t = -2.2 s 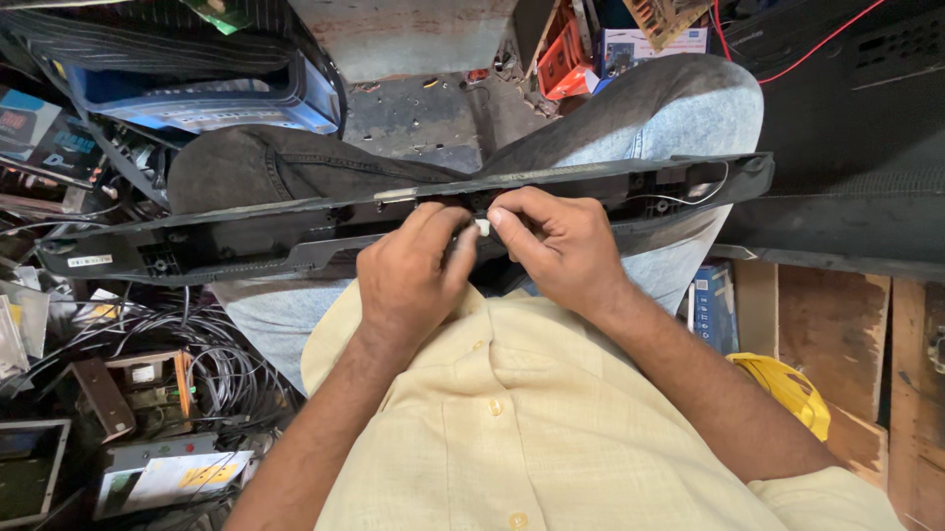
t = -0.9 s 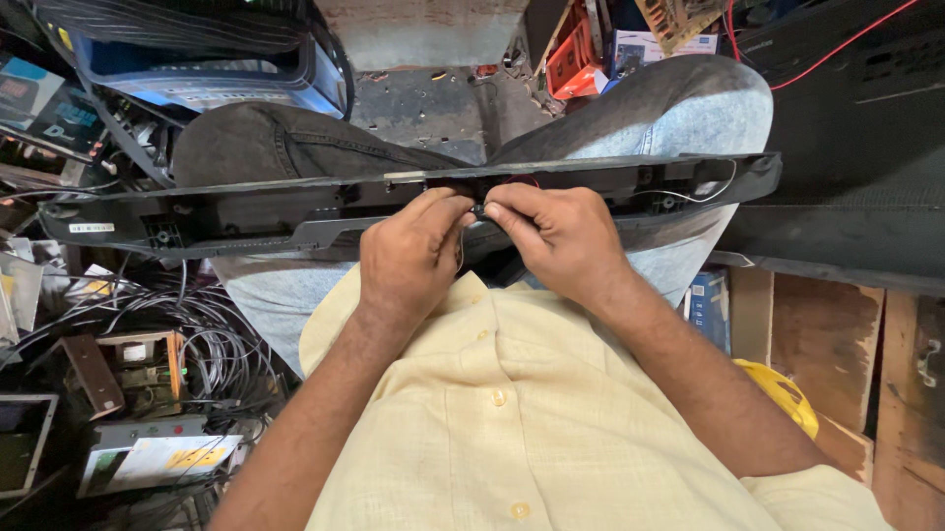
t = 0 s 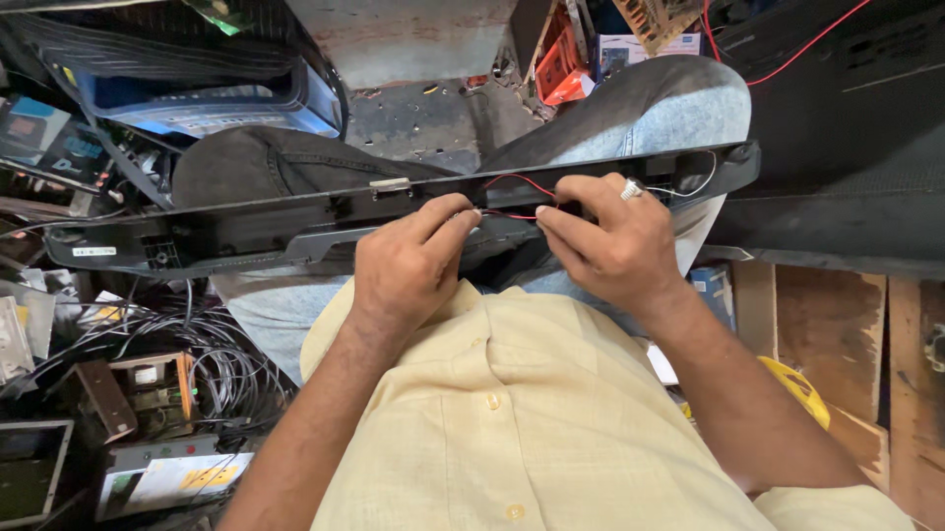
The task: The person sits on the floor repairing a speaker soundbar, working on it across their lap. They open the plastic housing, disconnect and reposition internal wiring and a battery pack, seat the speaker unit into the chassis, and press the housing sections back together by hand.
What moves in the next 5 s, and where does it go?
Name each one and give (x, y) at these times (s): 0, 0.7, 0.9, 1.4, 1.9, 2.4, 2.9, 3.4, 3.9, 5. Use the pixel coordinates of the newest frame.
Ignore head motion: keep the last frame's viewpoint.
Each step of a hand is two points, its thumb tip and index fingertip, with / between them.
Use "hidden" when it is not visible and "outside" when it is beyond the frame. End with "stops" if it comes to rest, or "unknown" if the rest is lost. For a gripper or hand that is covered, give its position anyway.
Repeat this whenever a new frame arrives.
long black plastic housing: (406, 211) (410, 205) (408, 207) (409, 206) (412, 205) (409, 202) (410, 202) (419, 209) (432, 195) (426, 204)
black rectangular speaker unit with wires: (567, 205) (568, 193) (566, 193) (558, 193) (551, 187) (547, 184) (542, 184) (542, 185) (556, 162) (556, 166)
black rectangular speaker unit with wires: hidden hidden hidden hidden hidden hidden hidden hidden outside (261, 247)
left hand: (459, 238)/(474, 214) (469, 218)/(470, 195) (463, 227)/(480, 185) (466, 239)/(502, 194) (485, 251)/(499, 213) (476, 232)/(486, 200) (492, 238)/(483, 185) unknown
right hand: (548, 224)/(544, 213) (527, 207)/(527, 197) (525, 223)/(518, 215) (533, 235)/(541, 220) (531, 211)/(550, 201) (532, 210)/(549, 201) (539, 211)/(552, 205) (498, 250)/(493, 153) (526, 243)/(520, 133) (439, 299)/(410, 284)

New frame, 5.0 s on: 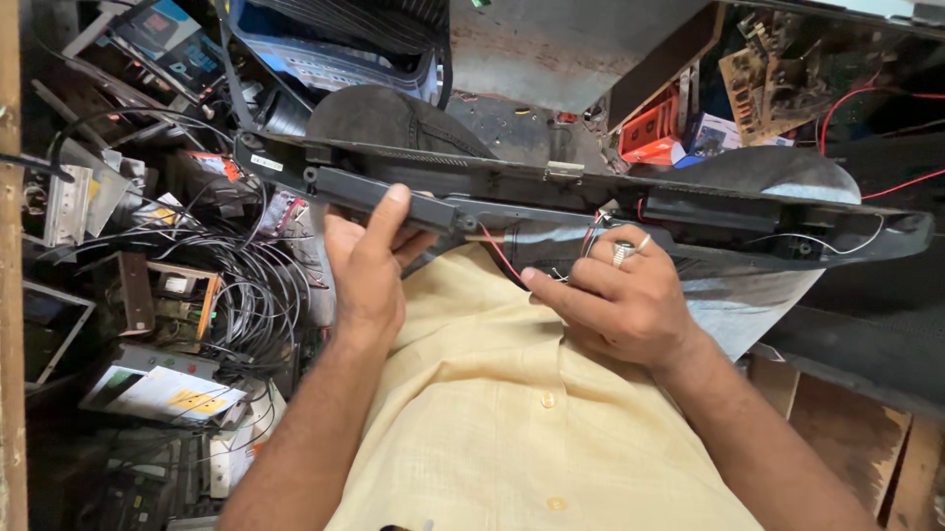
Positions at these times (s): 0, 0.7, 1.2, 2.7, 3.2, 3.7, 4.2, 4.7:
long black plastic housing: (569, 211) (578, 207) (583, 207) (591, 210) stops
black rectangular speaker unit with wires: (387, 201) (412, 171) (414, 181) (425, 194) (425, 197) (422, 185) (416, 185) (410, 188)
left hand: (397, 195)/(380, 180) (414, 161)/(409, 159) (416, 166)/(420, 174) (426, 186)/(434, 181) (415, 194)/(414, 184) (408, 180)/(395, 182) (404, 178)/(387, 174) (402, 184)/(361, 185)
right hand: (544, 300)/(529, 277) (503, 242)/(510, 185) (516, 225)/(529, 199) (512, 231)/(514, 189) (514, 226)/(518, 194) (520, 229)/(526, 192) (521, 233)/(527, 199) (514, 232)/(527, 211)

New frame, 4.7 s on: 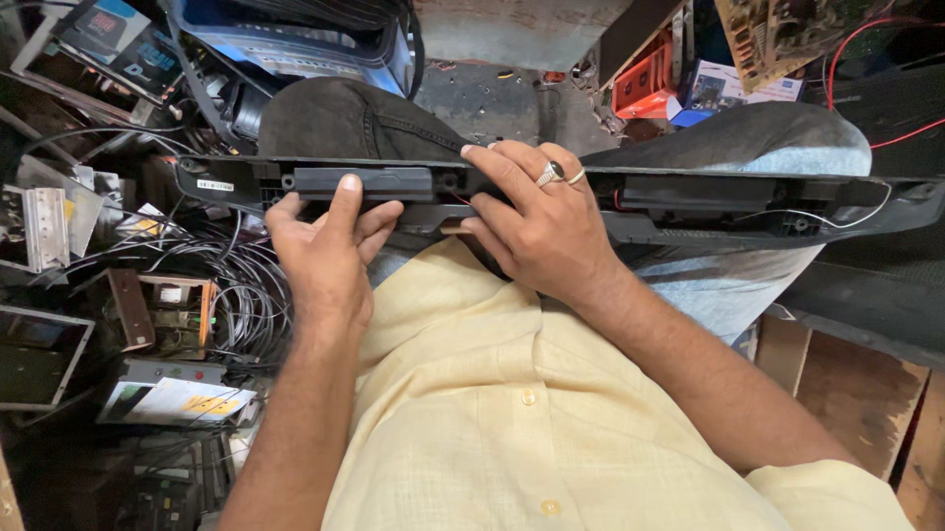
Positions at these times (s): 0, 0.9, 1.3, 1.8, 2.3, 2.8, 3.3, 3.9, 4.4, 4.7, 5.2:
long black plastic housing: (554, 204) (542, 202) (537, 202) (537, 211) (540, 214) (543, 215) (541, 214) (540, 211) (544, 217) (539, 222) (539, 226)
black rectangular speaker unit with wires: (697, 195) (700, 199) (697, 201) (706, 204) (704, 203) (707, 200) (708, 198) (706, 203) (707, 210) (708, 209) (714, 216)
black rectangular speaker unit with wires: (363, 184) (368, 186) (362, 184) (375, 197) (381, 202) (391, 210) (387, 209) (385, 212) (390, 216) (389, 218) (393, 223)
left hand: (350, 183)/(311, 185) (333, 172)/(346, 182) (242, 169)/(249, 172) (301, 195)/(301, 159) (317, 197)/(305, 153) (319, 199)/(316, 148) (323, 200)/(316, 156) (338, 220)/(341, 180) (345, 212)/(343, 165) (348, 216)/(347, 173) (351, 215)/(352, 174)
right hand: (471, 229)/(483, 205) (450, 187)/(451, 166) (443, 185)/(443, 166) (445, 191)/(446, 167) (457, 202)/(455, 177) (459, 203)/(459, 175) (458, 202)/(456, 177) (457, 217)/(481, 200) (448, 220)/(468, 185) (447, 221)/(465, 199) (439, 242)/(462, 202)

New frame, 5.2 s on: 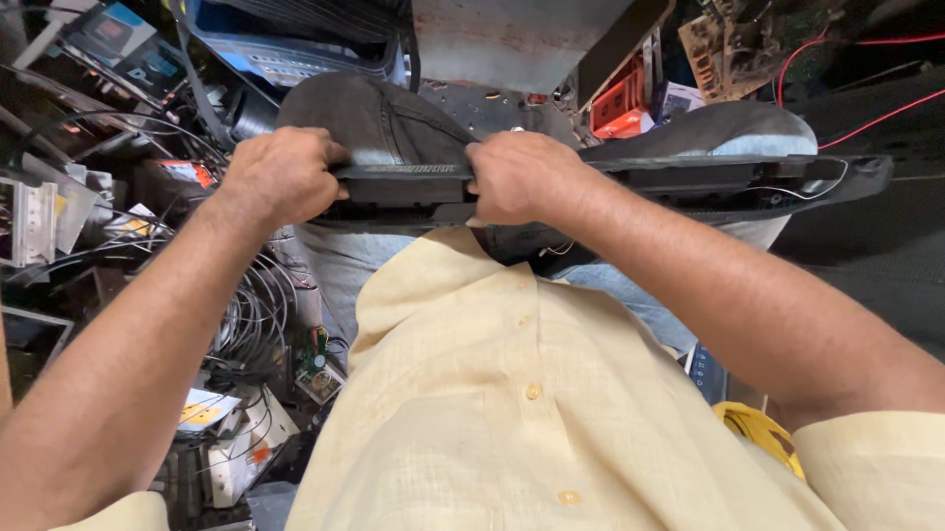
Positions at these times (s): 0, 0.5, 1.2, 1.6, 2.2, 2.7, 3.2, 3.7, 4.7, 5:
long black plastic housing: (539, 196) (537, 197) (524, 187) (536, 193) (531, 186) (536, 182) (540, 173) (534, 173) (543, 188) (532, 189)
black rectangular speaker unit with wires: (691, 180) (698, 175) (681, 174) (684, 177) (680, 167) (675, 163) (682, 156) (675, 156) (684, 169) (675, 175)
black rectangular speaker unit with wires: (406, 192) (405, 188) (413, 186) (409, 190) (404, 183) (399, 177) (403, 166) (399, 171) (405, 177) (397, 178)
left hand: (366, 186)/(366, 151) (363, 191)/(363, 155) (432, 208)/(420, 134) (466, 197)/(428, 182) (438, 199)/(442, 160) (428, 186)/(442, 152) (432, 183)/(464, 146) (428, 181)/(458, 153) (420, 196)/(427, 171) (421, 202)/(411, 169)
right hand: (452, 203)/(471, 171) (450, 198)/(461, 177) (448, 188)/(459, 171) (453, 183)/(474, 175) (460, 178)/(463, 133) (465, 180)/(455, 163) (460, 178)/(449, 154) (464, 154)/(462, 136) (491, 190)/(494, 185) (493, 192)/(494, 188)

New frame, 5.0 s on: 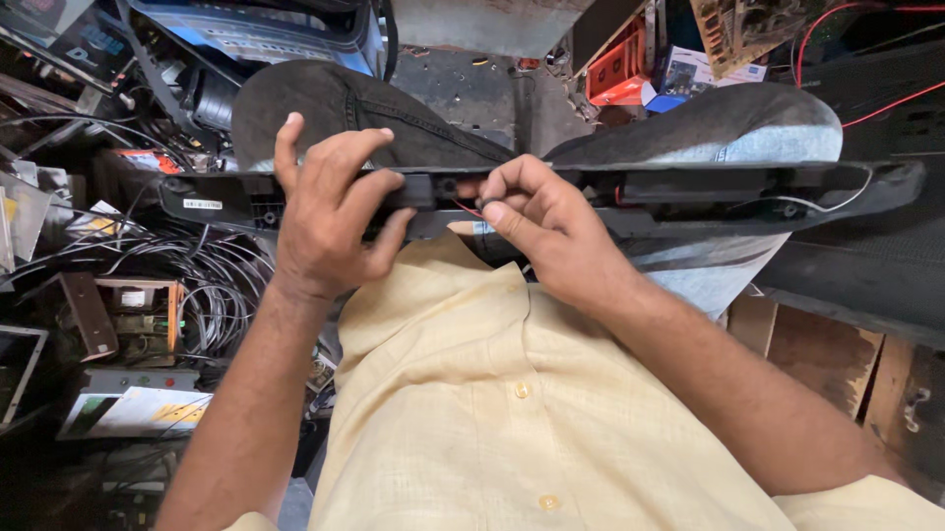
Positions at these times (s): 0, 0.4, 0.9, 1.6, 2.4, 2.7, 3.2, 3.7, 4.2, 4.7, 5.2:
long black plastic housing: (532, 199) (528, 205) (527, 205) (526, 203) (524, 204) (530, 205) (531, 204) (532, 196) (532, 195) (532, 169) (535, 161)
black rectangular speaker unit with wires: (694, 186) (692, 194) (694, 193) (693, 191) (693, 191) (697, 189) (695, 189) (693, 187) (692, 185) (690, 165) (693, 157)
black rectangular speaker unit with wires: (378, 190) (371, 197) (367, 198) (370, 197) (365, 196) (372, 192) (374, 191) (378, 184) (375, 181) (378, 171) (388, 161)
left hand: (407, 214)/(393, 181) (409, 215)/(403, 175) (400, 219)/(403, 179) (416, 222)/(406, 180) (416, 222)/(401, 174) (412, 212)/(406, 187) (412, 215)/(408, 189) (413, 203)/(402, 181) (420, 194)/(418, 170) (429, 174)/(421, 131) (417, 209)/(424, 119)
right hand: (487, 205)/(489, 199) (488, 211)/(485, 198) (461, 207)/(458, 178) (452, 203)/(442, 180) (481, 223)/(482, 172) (482, 222)/(495, 200) (458, 239)/(456, 213) (462, 247)/(462, 205) (457, 224)/(465, 170) (483, 187)/(449, 145) (489, 199)/(455, 148)

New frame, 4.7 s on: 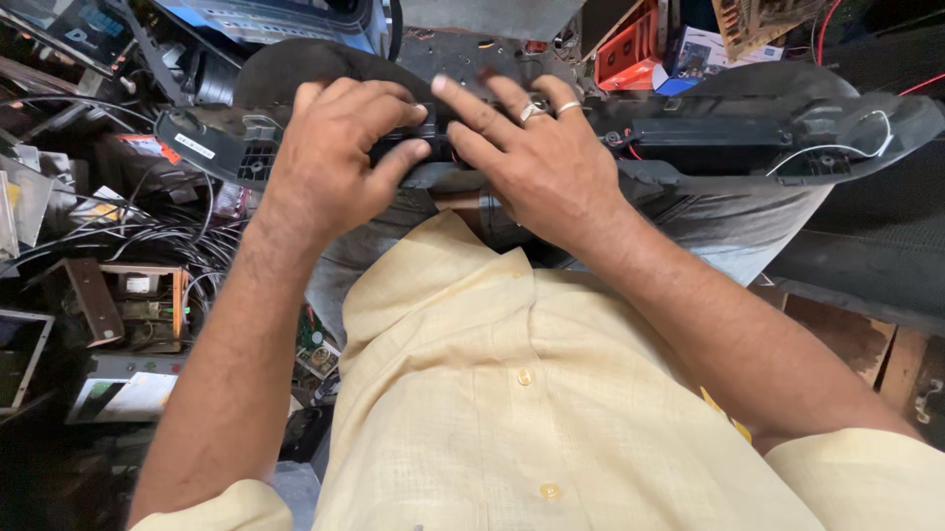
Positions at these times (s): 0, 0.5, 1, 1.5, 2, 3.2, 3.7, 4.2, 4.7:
long black plastic housing: (539, 148) (542, 140) (544, 145) (545, 143) (543, 145) (548, 159) (550, 168) (556, 163) (552, 174)
left hand: (433, 152)/(424, 107) (420, 189)/(428, 95) (413, 198)/(421, 109) (415, 196)/(426, 115) (424, 189)/(446, 140) (410, 179)/(437, 142) (427, 183)/(428, 150) (414, 172)/(385, 131) (419, 180)/(389, 147)
right hand: (489, 167)/(453, 123) (495, 179)/(460, 126) (488, 185)/(449, 126) (494, 182)/(462, 131) (491, 176)/(460, 132) (457, 213)/(477, 168) (458, 210)/(468, 163) (463, 205)/(468, 157) (444, 211)/(461, 163)

